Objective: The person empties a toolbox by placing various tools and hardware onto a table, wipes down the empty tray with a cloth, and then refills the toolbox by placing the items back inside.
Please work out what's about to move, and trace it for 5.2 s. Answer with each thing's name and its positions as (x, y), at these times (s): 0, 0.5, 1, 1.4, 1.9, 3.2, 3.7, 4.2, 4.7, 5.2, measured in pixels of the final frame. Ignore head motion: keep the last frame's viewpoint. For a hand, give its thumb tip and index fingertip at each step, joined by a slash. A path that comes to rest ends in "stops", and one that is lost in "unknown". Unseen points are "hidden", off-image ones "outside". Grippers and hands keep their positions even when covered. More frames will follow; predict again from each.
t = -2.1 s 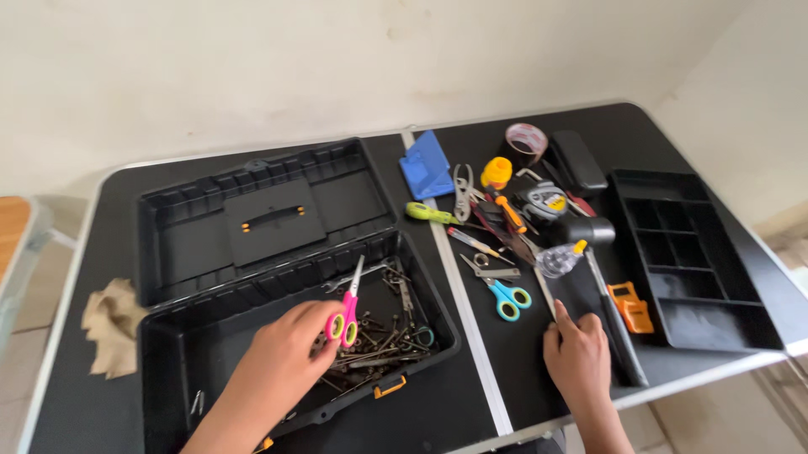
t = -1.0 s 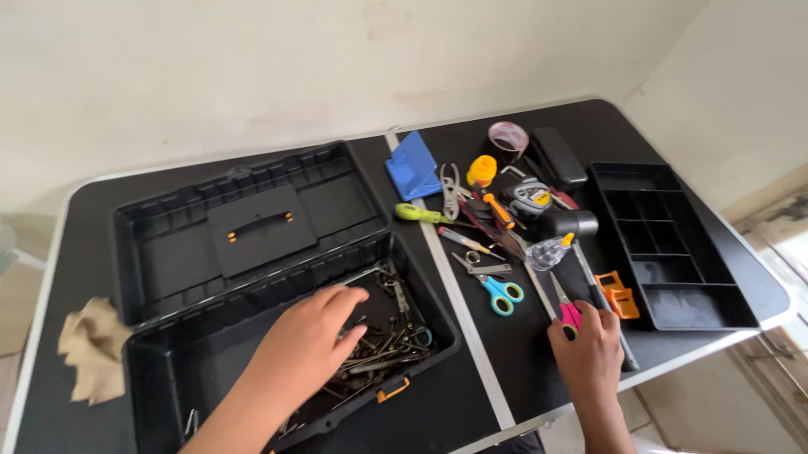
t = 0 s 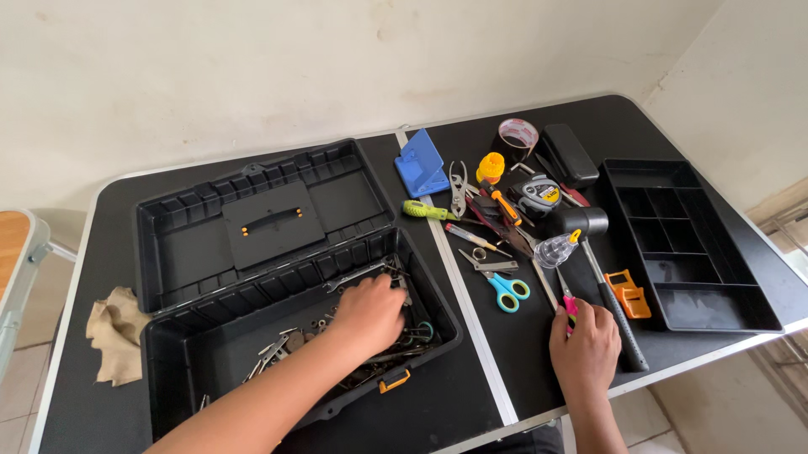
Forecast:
black and teal scissors: (414, 318) (415, 320) (390, 304) (387, 289) (409, 312) (487, 305) (535, 318) (560, 293) (557, 297) (546, 298)
long steel pliers: (380, 354) (380, 354) (380, 354) (380, 354) hidden hidden hidden (383, 354) (378, 348) (385, 307)
left hand: (394, 321)/(388, 311) (419, 303)/(389, 300) (384, 298)/(378, 306) (380, 288)/(373, 296) (397, 303)/(404, 299) (447, 348)/(432, 333) (479, 391)/(473, 357) (359, 350)/(362, 330) (356, 347)/(350, 345) (346, 320)/(347, 309)
right hand: (561, 310)/(577, 302) (562, 313)/(577, 304) (562, 312)/(579, 304) (556, 316)/(562, 304) (444, 348)/(450, 323) (507, 333)/(509, 318) (506, 344)/(516, 329) (564, 312)/(580, 307) (562, 313)/(579, 309) (537, 315)/(547, 294)

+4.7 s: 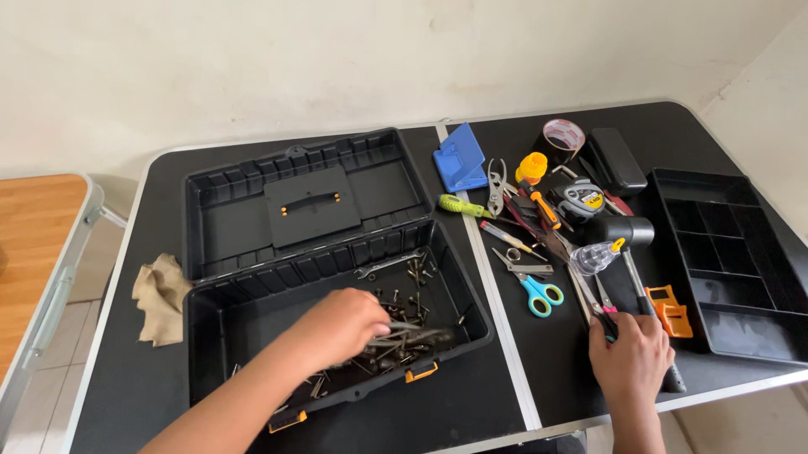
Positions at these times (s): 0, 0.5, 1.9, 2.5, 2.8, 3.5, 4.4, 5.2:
long steel pliers: (407, 337) (422, 297) (570, 272) (584, 278) (574, 279) (571, 281) (568, 274) (568, 274)
black plastic toolbox: (316, 265) (316, 265) (316, 265) (316, 265) (316, 265) (316, 265) (316, 265) (342, 258)
left hand: (385, 334)/(380, 331) (383, 305)/(384, 295) (311, 370)/(317, 360) (356, 315)/(366, 300) (373, 295)/(377, 293) (395, 301)/(381, 287) (424, 344)/(428, 324) (218, 257)/(220, 267)
right hand: (595, 322)/(614, 321) (572, 321)/(585, 302) (584, 300)/(595, 277) (587, 306)/(606, 285) (580, 304)/(600, 283) (579, 303)/(597, 282) (451, 350)/(453, 302) (595, 289)/(600, 272)

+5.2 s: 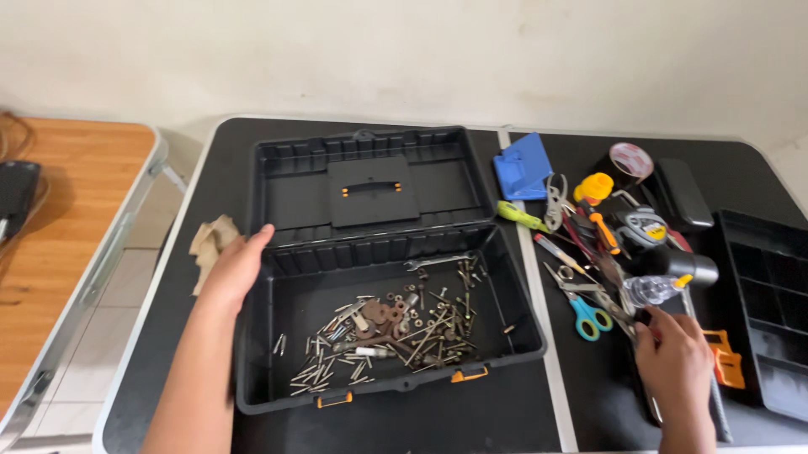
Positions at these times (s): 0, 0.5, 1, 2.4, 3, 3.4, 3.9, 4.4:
black plastic toolbox: (379, 250) (390, 256) (389, 254) (386, 263) (398, 254) stops
small silver wrench: (438, 261) (438, 261) (432, 266) (632, 312) hidden hidden hidden hidden
rusty Y-shaped socket wrench: (385, 339) (385, 339) (385, 339) (385, 339) (385, 339) (386, 338) (391, 331) (491, 286)
left hand: (266, 230)/(262, 239) (266, 240)/(272, 243) (264, 250)/(269, 243) (261, 251)/(267, 245) (270, 241)/(280, 231) (272, 239)/(285, 228) (270, 241)/(284, 232) (271, 240)/(279, 235)
right hand: (640, 327)/(648, 310) (626, 314)/(629, 312) (449, 275)/(441, 268) (637, 319)/(642, 316) (620, 307)/(620, 295) (390, 334)/(389, 325) (392, 337)/(397, 327) (487, 290)/(496, 278)

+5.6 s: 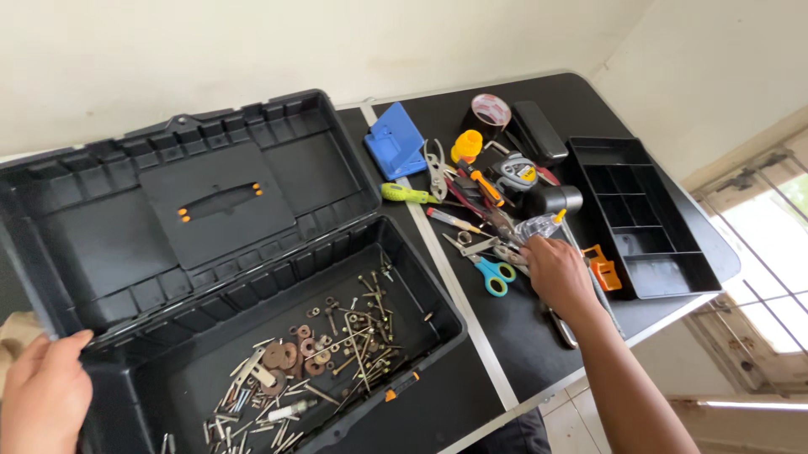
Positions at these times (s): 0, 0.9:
black plastic toolbox: (246, 293) (269, 275)
rusty Y-shaped socket wrench: (537, 259) (524, 238)
left hand: (87, 359)/(89, 346) (91, 325)/(104, 316)

